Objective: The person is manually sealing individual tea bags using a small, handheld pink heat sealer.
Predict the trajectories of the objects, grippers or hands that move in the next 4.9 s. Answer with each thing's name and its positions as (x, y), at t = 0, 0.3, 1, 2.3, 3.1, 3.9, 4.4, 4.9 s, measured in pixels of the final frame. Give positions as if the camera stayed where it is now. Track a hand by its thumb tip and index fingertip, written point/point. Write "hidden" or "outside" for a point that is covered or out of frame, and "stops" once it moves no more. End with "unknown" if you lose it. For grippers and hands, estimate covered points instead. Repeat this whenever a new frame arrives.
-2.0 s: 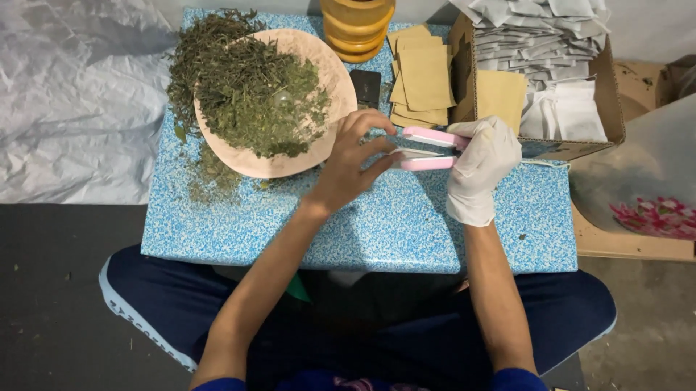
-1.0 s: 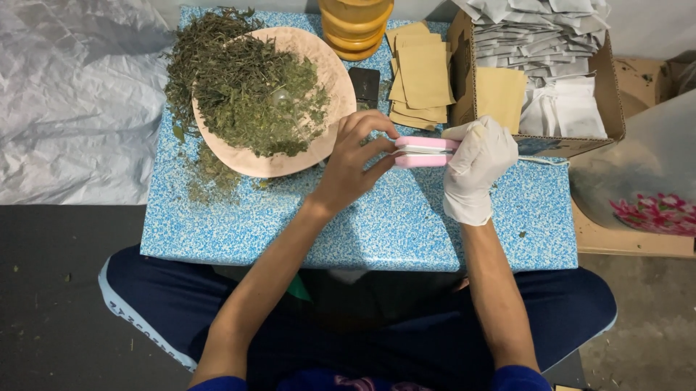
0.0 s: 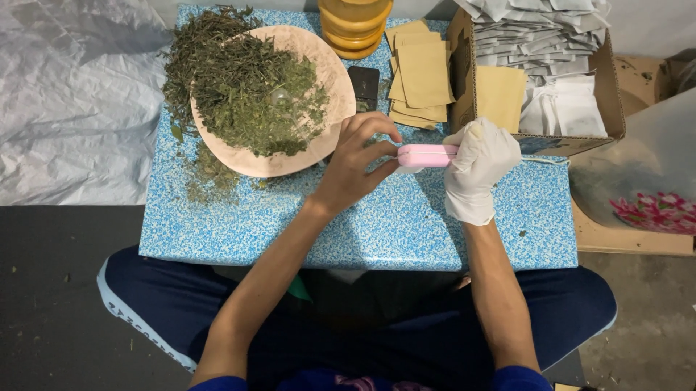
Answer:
pink handheld heat sealer: (428, 155) (429, 156) (431, 155) (438, 152) (441, 150) (468, 141) (450, 142) (432, 147)
white tea bag: (411, 166) (411, 167) (411, 166) (404, 158) (395, 151) (365, 125) (392, 149) (398, 154)
left hand: (406, 155)/(400, 156) (405, 156)/(395, 158) (404, 157)/(392, 162) (402, 150)/(385, 156) (393, 141)/(378, 149) (360, 120)/(346, 131) (384, 141)/(380, 146) (389, 150)/(387, 152)
right hand: (470, 125)/(452, 144) (473, 127)/(451, 146) (467, 123)/(453, 143) (470, 120)/(461, 139) (478, 118)/(469, 143) (510, 113)/(481, 129) (506, 120)/(461, 131) (484, 121)/(444, 133)

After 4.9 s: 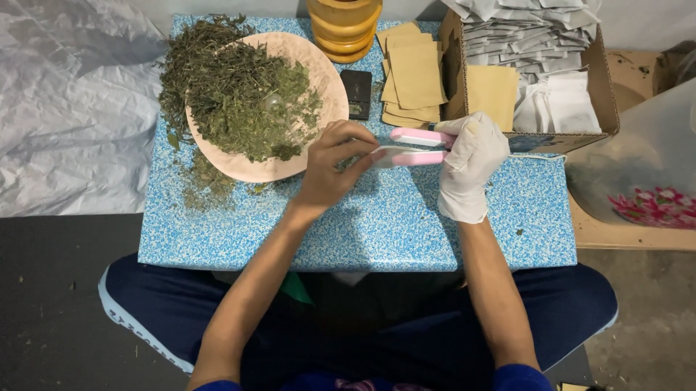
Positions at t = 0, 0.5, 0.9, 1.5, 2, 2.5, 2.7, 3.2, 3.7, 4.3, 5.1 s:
pink handheld heat sealer: (425, 148) (418, 151) (416, 155) (418, 159) (416, 161) (417, 160) (416, 160) (418, 158) (422, 157) (427, 155) (432, 154)
white tea bag: (391, 155) (397, 157) (395, 160) (394, 170) (394, 173) (394, 171) (393, 170) (392, 168) (390, 164) (386, 161) (383, 157)
left hand: (382, 152)/(380, 154) (389, 156)/(390, 154) (390, 158)/(391, 157) (393, 161)/(392, 159) (396, 165)/(390, 163) (396, 162)/(383, 167) (395, 162)/(382, 167) (395, 160)/(380, 166) (390, 156)/(377, 163) (387, 154)/(374, 160) (381, 149)/(366, 157)
right hand: (475, 121)/(437, 133) (466, 125)/(431, 136) (467, 127)/(432, 141) (462, 130)/(442, 146) (460, 129)/(440, 148) (463, 127)/(441, 147) (462, 128)/(440, 146) (463, 129)/(441, 143) (468, 125)/(445, 145) (467, 120)/(451, 146) (474, 119)/(456, 145)

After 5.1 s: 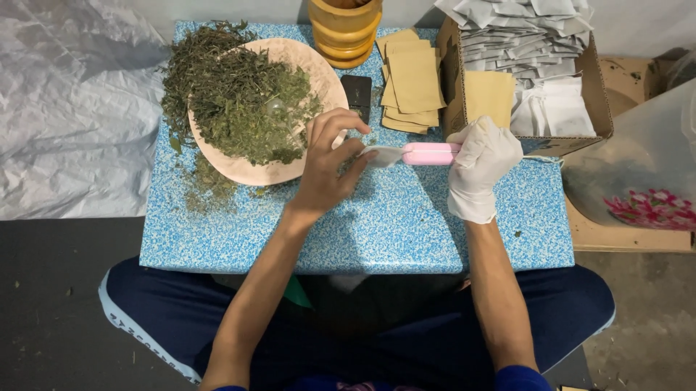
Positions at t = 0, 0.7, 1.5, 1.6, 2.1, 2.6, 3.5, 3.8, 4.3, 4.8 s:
pink handheld heat sealer: (432, 153) (444, 144) (411, 156) (410, 156) (410, 161) (412, 159) (418, 157) (419, 156) (422, 155) (425, 155)
white tea bag: (384, 156) (385, 155) (394, 165) (392, 166) (393, 172) (392, 171) stops
left hand: (382, 149)/(366, 156) (383, 153)/(368, 157) (389, 162)/(384, 162) (389, 162)/(385, 162) (387, 164)/(384, 165) (394, 164)/(383, 169) stops
right hand: (473, 119)/(456, 145) (498, 122)/(458, 135) (455, 135)/(427, 142) (456, 134)/(426, 142) (451, 133)/(423, 148) (453, 133)/(429, 145) (465, 127)/(438, 140) (463, 127)/(439, 141) (464, 120)/(446, 143) (465, 117)/(447, 143)

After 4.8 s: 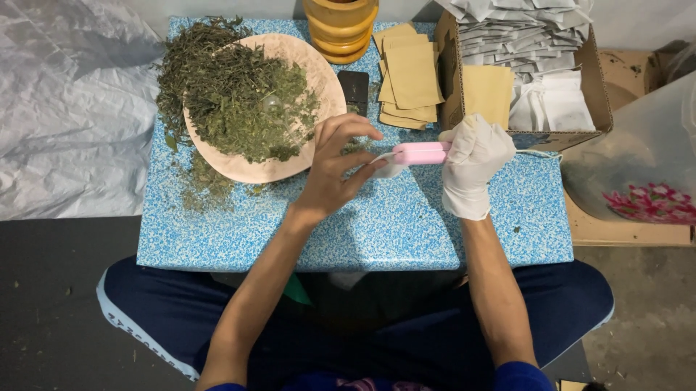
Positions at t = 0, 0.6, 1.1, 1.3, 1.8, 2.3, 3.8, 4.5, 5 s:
pink handheld heat sealer: (423, 153) (426, 152) (431, 149) (435, 149) (464, 139) (444, 137) (410, 136) (407, 138) (395, 147)
white tea bag: (388, 165) (385, 163) (383, 160) (383, 160) (364, 141) (371, 143) (391, 144) (390, 149) (364, 156)
left hand: (391, 160)/(382, 164) (386, 156)/(378, 162) (383, 152)/(375, 159) (382, 153)/(374, 159) (360, 137)/(347, 150) (366, 139)/(351, 151) (381, 138)/(385, 140) (385, 144)/(386, 140) (396, 156)/(399, 136)
right hand: (464, 115)/(445, 141) (466, 116)/(451, 141) (470, 111)/(450, 140) (467, 111)/(456, 141) (506, 110)/(484, 128) (500, 114)/(460, 127) (438, 146)/(434, 123) (449, 114)/(427, 125) (433, 119)/(414, 133)

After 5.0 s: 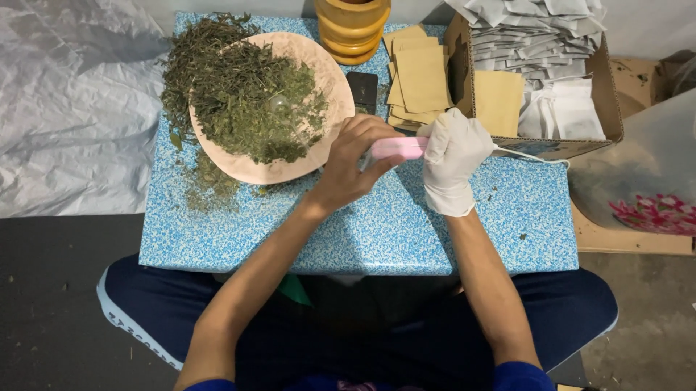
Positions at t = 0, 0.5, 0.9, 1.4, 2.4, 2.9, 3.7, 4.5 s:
pink handheld heat sealer: (401, 148) (399, 147) (405, 144) (409, 143) (412, 143) (413, 143) (419, 141) (421, 141)
white tea bag: (371, 156) (369, 156) (380, 152) (391, 156) (387, 151) (385, 149) (383, 145) (379, 142)
left hand: (403, 157)/(406, 137) (405, 157)/(406, 136) (403, 153)/(390, 139) (400, 148)/(379, 151) (401, 149)/(379, 151) (403, 147)/(381, 147) (400, 145)/(376, 148) (393, 140)/(372, 143)
right hand: (441, 121)/(420, 135) (430, 123)/(418, 137) (429, 124)/(426, 138) (429, 123)/(428, 136) (436, 119)/(432, 136) (450, 120)/(435, 134) (458, 120)/(440, 134) (459, 120)/(442, 134)

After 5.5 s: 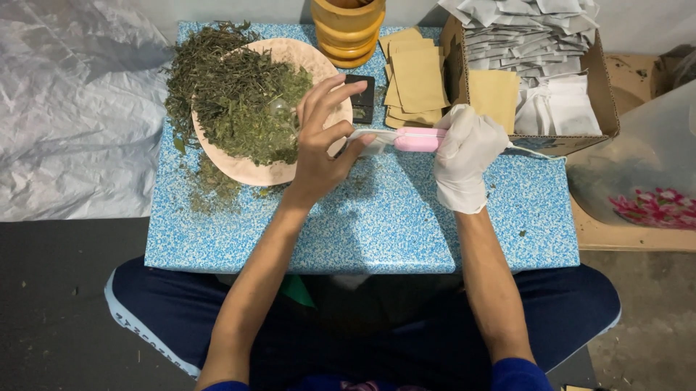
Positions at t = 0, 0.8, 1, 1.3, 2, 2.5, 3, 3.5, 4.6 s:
pink handheld heat sealer: (422, 139) (432, 125) (419, 127) (407, 131) (391, 142) (408, 126) stops
white tea bag: (373, 141) (379, 132) (384, 135) (392, 140) (388, 137) (386, 129) (381, 131) (372, 134) (373, 139)
left hand: (381, 133)/(360, 141) (370, 125)/(363, 142) (377, 132)/(375, 140) (384, 137)/(387, 138) (380, 133)/(382, 137) (383, 132)/(390, 129) (379, 129)/(384, 131) (380, 133)/(384, 133) (381, 130)/(369, 136)
right hand: (463, 119)/(442, 132) (443, 132)/(448, 119) (419, 144)/(436, 118) (416, 147)/(422, 120) (367, 187)/(393, 112) (374, 149)/(410, 113) (376, 144)/(410, 117) (375, 139)/(409, 123) (378, 140)/(412, 124)

